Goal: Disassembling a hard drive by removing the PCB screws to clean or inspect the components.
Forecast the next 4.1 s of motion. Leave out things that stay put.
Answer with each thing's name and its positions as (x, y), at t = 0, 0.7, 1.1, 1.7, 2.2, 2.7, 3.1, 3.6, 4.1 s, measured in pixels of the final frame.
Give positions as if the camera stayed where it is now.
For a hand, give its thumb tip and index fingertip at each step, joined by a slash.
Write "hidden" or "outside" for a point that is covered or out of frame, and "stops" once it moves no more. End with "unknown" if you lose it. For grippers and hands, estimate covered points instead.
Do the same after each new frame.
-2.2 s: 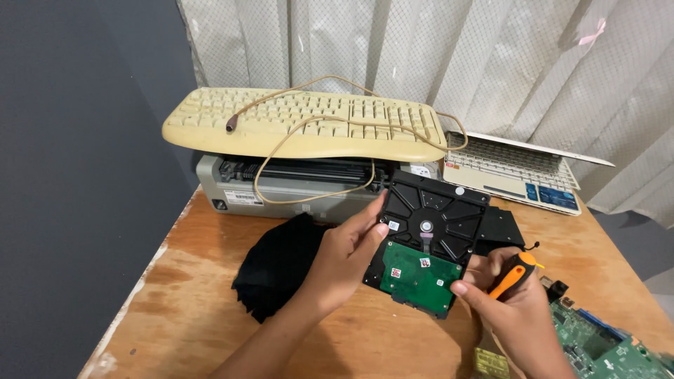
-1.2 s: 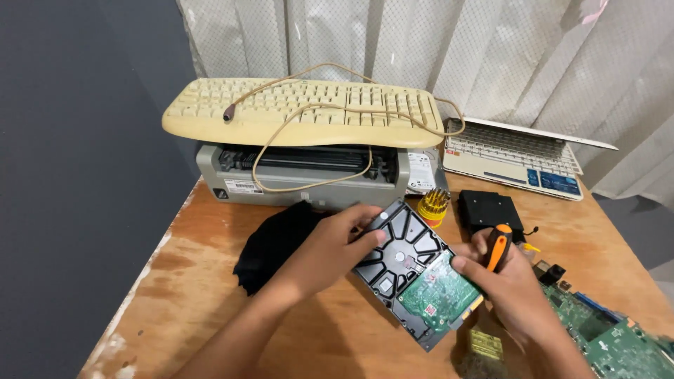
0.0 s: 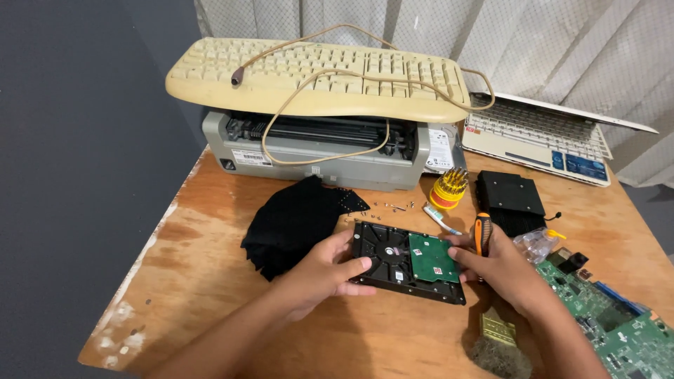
black hard drive with green circuit board: (408, 261) (404, 281) stops
orange and black screwdriver: (482, 237) (470, 248) (459, 252) (452, 246) (504, 230) (478, 222) (471, 227) (492, 218) (491, 220)
small metal screwdriver bit: hidden (399, 238) (399, 238) (399, 238) hidden hidden hidden (440, 204) hidden
left hand: (369, 261)/(373, 231) (363, 289)/(347, 248) (361, 291)/(342, 260) (364, 291)/(351, 265) (387, 230)/(390, 237) (388, 231)/(394, 230) (375, 228)/(382, 232) (435, 202)/(432, 208) (441, 208)/(437, 209)
right hand: (451, 251)/(463, 241) (444, 266)/(464, 250) (442, 269)/(464, 257) (435, 260)/(462, 254) (504, 217)/(493, 215) (479, 229)/(482, 213) (471, 236)/(476, 217) (493, 229)/(499, 210) (492, 230)/(496, 212)

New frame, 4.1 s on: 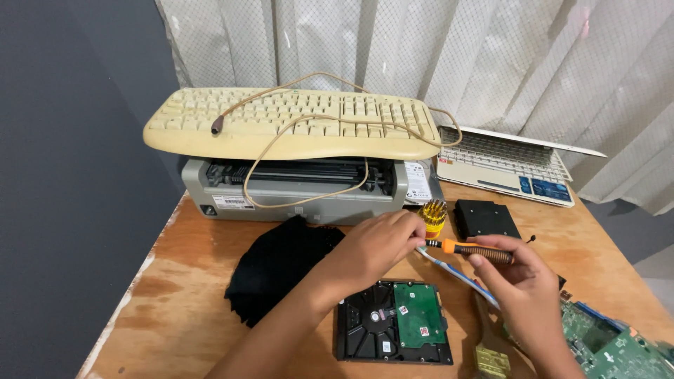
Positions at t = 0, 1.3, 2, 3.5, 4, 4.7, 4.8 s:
orange and black screwdriver: (472, 251) (488, 247) (493, 245) (418, 315) stops
left hand: (423, 243)/(420, 244) (432, 257)/(438, 250) (437, 244)/(433, 240) (382, 331)/(395, 305) (395, 332)/(411, 309) (409, 326)/(420, 304) (408, 328)/(416, 311)
right hand: (474, 260)/(475, 242) (497, 245)/(504, 242) (491, 250)/(499, 240) (411, 338)/(406, 296) (433, 334)/(428, 294) (427, 327)/(414, 288) (431, 325)/(427, 294)

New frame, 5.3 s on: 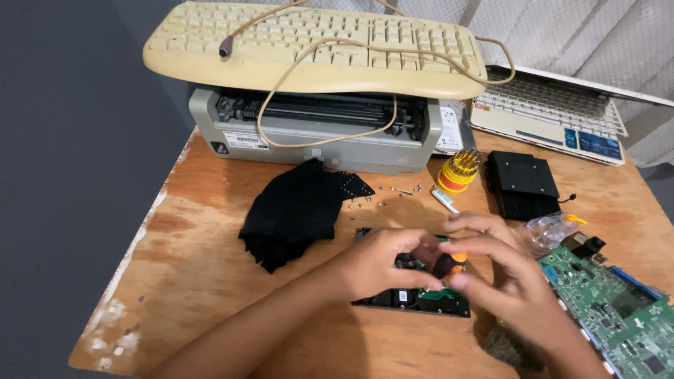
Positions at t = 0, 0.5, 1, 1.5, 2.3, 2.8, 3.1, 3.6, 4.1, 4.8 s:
orange and black screwdriver: (451, 265) (448, 263) (446, 264) (450, 259) (451, 259) (460, 257) (497, 234) (653, 204) (652, 205) (662, 205)
small metal screwdriver bit: hidden hidden hidden hidden hidden hidden (440, 246) (420, 199) (412, 206) (412, 206)
left hand: (439, 290)/(445, 263) (446, 292)/(439, 264) (436, 286)/(455, 257) (448, 283)/(441, 253) (405, 283)/(418, 256) (417, 287)/(427, 255) (436, 252)/(439, 246) (406, 190)/(420, 193) (402, 196)/(414, 187) (447, 157)/(455, 162)
right hand: (451, 278)/(441, 249) (438, 276)/(443, 247) (453, 278)/(445, 241) (436, 283)/(442, 241) (438, 278)/(434, 229) (444, 277)/(459, 241) (477, 248)/(505, 220) (631, 197)/outside (624, 197)/outside (637, 194)/outside

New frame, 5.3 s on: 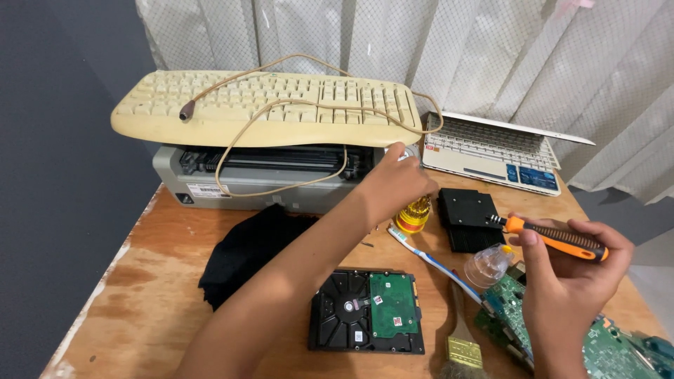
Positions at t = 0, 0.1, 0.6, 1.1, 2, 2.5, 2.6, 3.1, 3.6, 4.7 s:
orange and black screwdriver: (550, 237) (550, 237) (554, 238) (549, 238) (550, 237) (551, 237) (548, 240) (548, 245) (509, 237) (523, 241)
left hand: (406, 190)/(425, 198) (400, 183)/(414, 198) (393, 179)/(415, 184) (384, 190)/(397, 200) (423, 199)/(410, 194) (446, 193)/(437, 194) (463, 193)/(462, 191) (461, 198)/(465, 196) (461, 201)/(464, 201) (461, 197)/(461, 196)
right hand: (531, 230)/(580, 228) (532, 230)/(579, 227) (535, 231)/(582, 229) (528, 232)/(577, 228) (530, 230)/(580, 227) (528, 230)/(579, 229) (524, 231)/(575, 235) (525, 236)/(576, 241) (501, 237)/(521, 229) (522, 238)/(538, 236)

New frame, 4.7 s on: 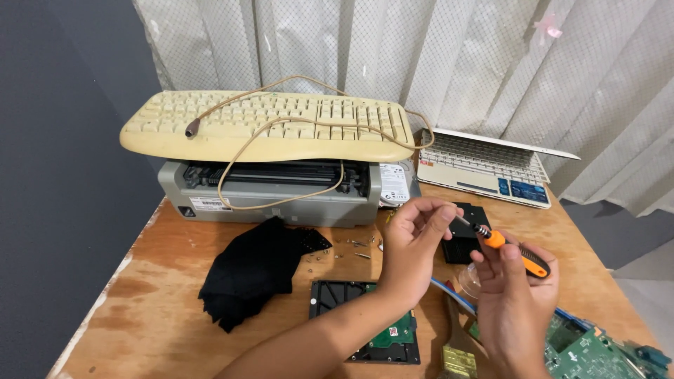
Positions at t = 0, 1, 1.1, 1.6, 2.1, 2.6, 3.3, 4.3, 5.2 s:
orange and black screwdriver: (513, 252) (480, 252) (476, 255) (462, 256) (458, 266) (399, 301) (380, 322) (384, 313) (387, 314)
small metal screwdriver bit: (463, 222) (428, 239) (425, 243) (414, 265) (404, 284) (376, 334) hidden hidden hidden
left hand: (451, 209)/(452, 209) (421, 247)/(427, 232) (415, 240)/(418, 237) (405, 251)/(401, 250) (380, 273)/(377, 264) (349, 318)/(353, 301) (350, 318)/(353, 301) (378, 333)/(384, 307) (386, 343)/(384, 314)
right hand: (511, 249)/(527, 247) (465, 261)/(491, 250) (459, 263)/(480, 252) (446, 259)/(463, 247) (440, 275)/(441, 262) (394, 326)/(394, 275) (370, 340)/(358, 300) (378, 329)/(376, 297) (381, 331)/(383, 305)

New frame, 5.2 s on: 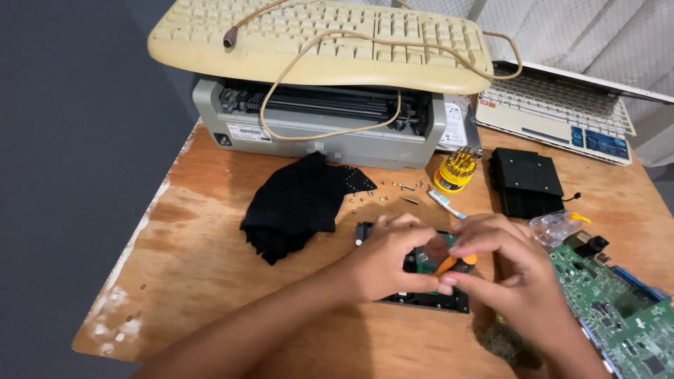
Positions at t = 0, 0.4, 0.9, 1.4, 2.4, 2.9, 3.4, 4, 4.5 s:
orange and black screwdriver: (455, 264) (455, 265) (453, 263) (447, 261) (452, 269) (465, 256) (476, 234) (488, 236) (489, 213)
left hand: (447, 293)/(443, 263) (452, 295)/(434, 263) (443, 285)/(450, 252) (434, 284)/(439, 267) (432, 292)/(432, 277) (435, 283)/(432, 266) (414, 229)/(422, 230) (421, 239)/(422, 240) (407, 255)/(412, 244)
right hand: (445, 280)/(452, 254) (440, 281)/(448, 255) (452, 277)/(457, 244) (456, 274)/(452, 243) (450, 288)/(449, 249) (461, 278)/(471, 228) (485, 247)/(489, 221) (494, 254)/(507, 220) (481, 235)/(522, 198)

